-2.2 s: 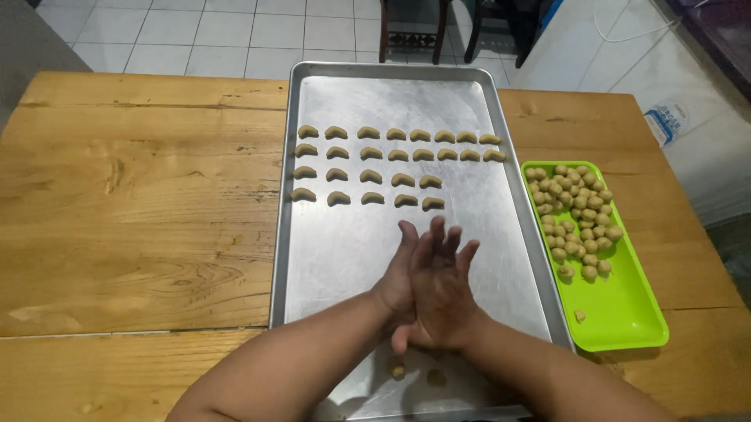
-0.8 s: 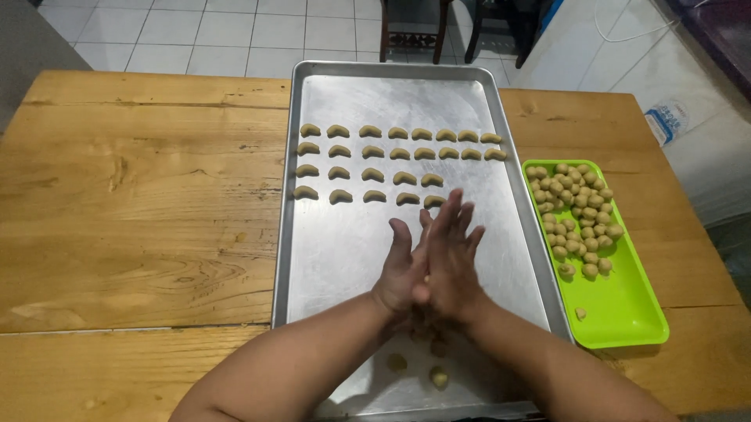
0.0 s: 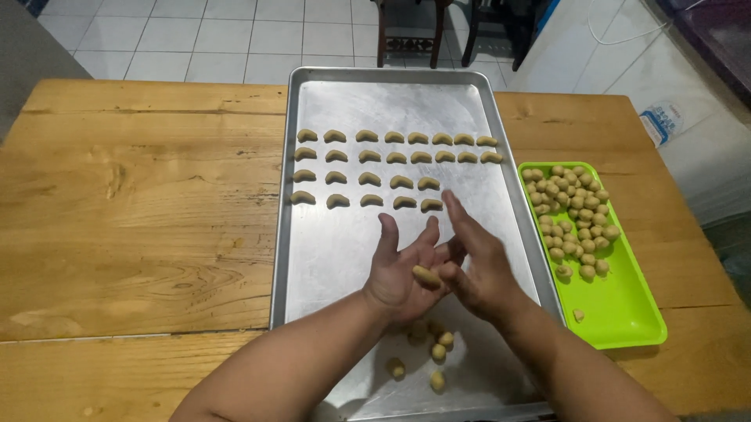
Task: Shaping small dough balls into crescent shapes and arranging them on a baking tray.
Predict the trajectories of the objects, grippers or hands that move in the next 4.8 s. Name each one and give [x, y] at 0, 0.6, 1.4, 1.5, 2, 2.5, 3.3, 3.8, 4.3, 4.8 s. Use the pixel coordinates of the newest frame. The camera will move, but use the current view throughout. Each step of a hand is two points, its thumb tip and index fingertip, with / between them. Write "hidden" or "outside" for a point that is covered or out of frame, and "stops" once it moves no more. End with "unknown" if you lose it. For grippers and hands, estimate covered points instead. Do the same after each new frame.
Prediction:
small dough piece: [426, 275] [443, 219] [453, 183] stops
left hand: [367, 208]/[441, 214] [448, 233]/[440, 213] [420, 216]/[405, 211] [420, 215]/[405, 209] [425, 218]/[409, 210] [423, 217]/[424, 214] [418, 224]/[451, 234] [388, 345]/[421, 227] [385, 224]/[446, 222] [393, 217]/[462, 234]
right hand: [449, 280]/[450, 193] [439, 284]/[444, 289] [455, 185]/[458, 176] [453, 185]/[455, 176] [452, 195]/[457, 170] [422, 325]/[422, 300] [419, 270]/[418, 251] [417, 300]/[448, 208] [431, 273]/[474, 191] [396, 368]/[421, 248]

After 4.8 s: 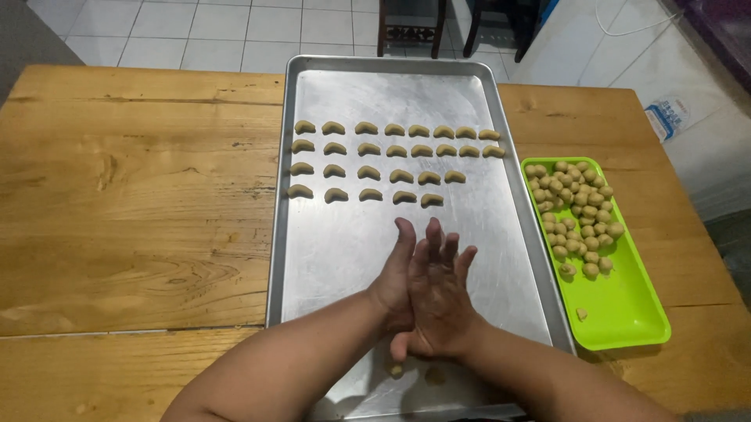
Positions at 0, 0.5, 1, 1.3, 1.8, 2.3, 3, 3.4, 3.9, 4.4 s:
small dough piece: hidden hidden hidden hidden hidden hidden [427, 274] [426, 270] [465, 230] [498, 196]
left hand: [394, 212]/[465, 230] [394, 224]/[455, 224] [392, 219]/[457, 226] [395, 210]/[458, 218] [388, 216]/[443, 220] [390, 239]/[438, 211] [391, 203]/[460, 198] [379, 213]/[440, 215] [454, 244]/[443, 215] [438, 227]/[417, 211]
right hand: [394, 365]/[423, 244] [432, 266]/[478, 185] [404, 345]/[437, 238] [397, 353]/[431, 237] [439, 265]/[479, 188] [409, 337]/[430, 231] [414, 288]/[451, 197] [426, 297]/[436, 258] [451, 280]/[445, 280] [498, 200]/[502, 191]

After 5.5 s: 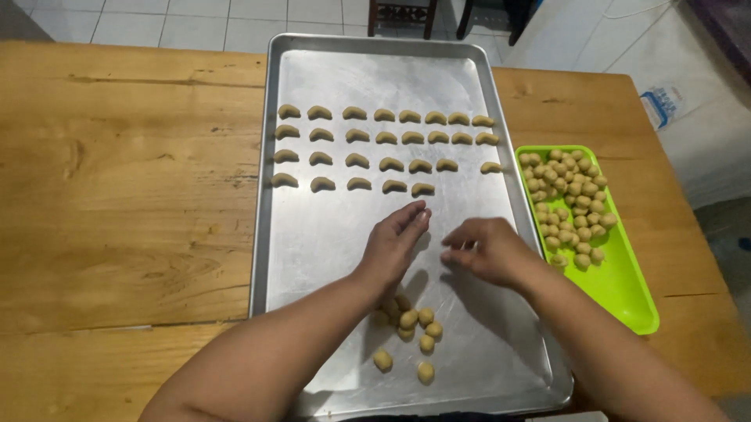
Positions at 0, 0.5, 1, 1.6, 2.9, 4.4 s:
small dough piece: hidden [413, 309] [413, 264] hidden hidden hidden
left hand: [427, 209]/[422, 201] [429, 209]/[428, 205] [397, 190]/[459, 213] [372, 203]/[447, 210] [373, 212]/[438, 211] [384, 214]/[440, 212]
right hand: [450, 257]/[447, 244] [407, 335]/[411, 304] [438, 270]/[424, 220] [388, 339]/[417, 226] [405, 277]/[465, 180] [378, 353]/[419, 233]

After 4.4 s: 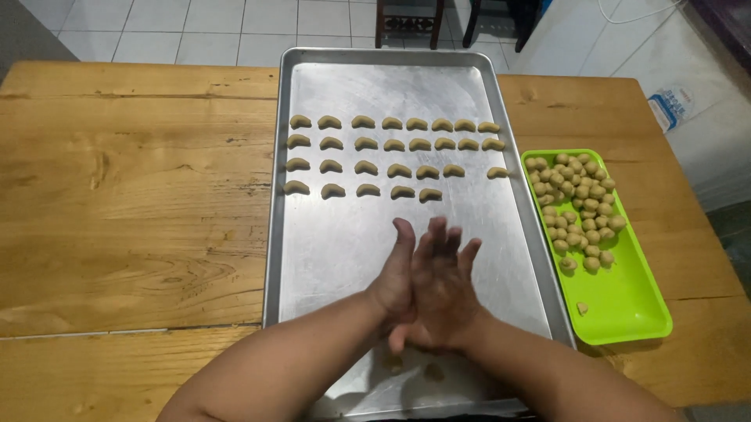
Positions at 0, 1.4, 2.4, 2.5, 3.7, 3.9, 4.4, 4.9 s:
small dough piece: hidden [426, 272] [433, 270] [434, 269] [455, 195] stops
left hand: [391, 219]/[446, 217] [382, 210]/[453, 206] [435, 224]/[433, 209] [427, 219]/[431, 208] [429, 213]/[414, 205] [423, 209]/[418, 202] [436, 216]/[444, 217] [379, 209]/[441, 217]
right hand: [387, 356]/[426, 237] [407, 279]/[454, 189] [436, 271]/[430, 265] [429, 275]/[429, 260] [472, 212]/[476, 192] [451, 271]/[447, 259] [419, 292]/[420, 277] [391, 343]/[392, 235]

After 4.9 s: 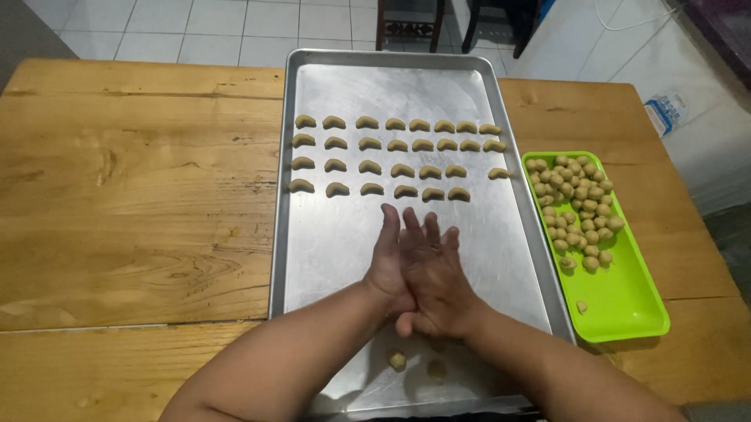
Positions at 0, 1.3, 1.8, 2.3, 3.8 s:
left hand: [384, 206]/[444, 215] [391, 212]/[449, 212] [397, 204]/[463, 211] [396, 206]/[454, 210] [394, 227]/[451, 202]
right hand: [395, 336]/[397, 231] [426, 237]/[462, 196] [386, 339]/[432, 217] [423, 254]/[470, 188] [402, 341]/[435, 220]

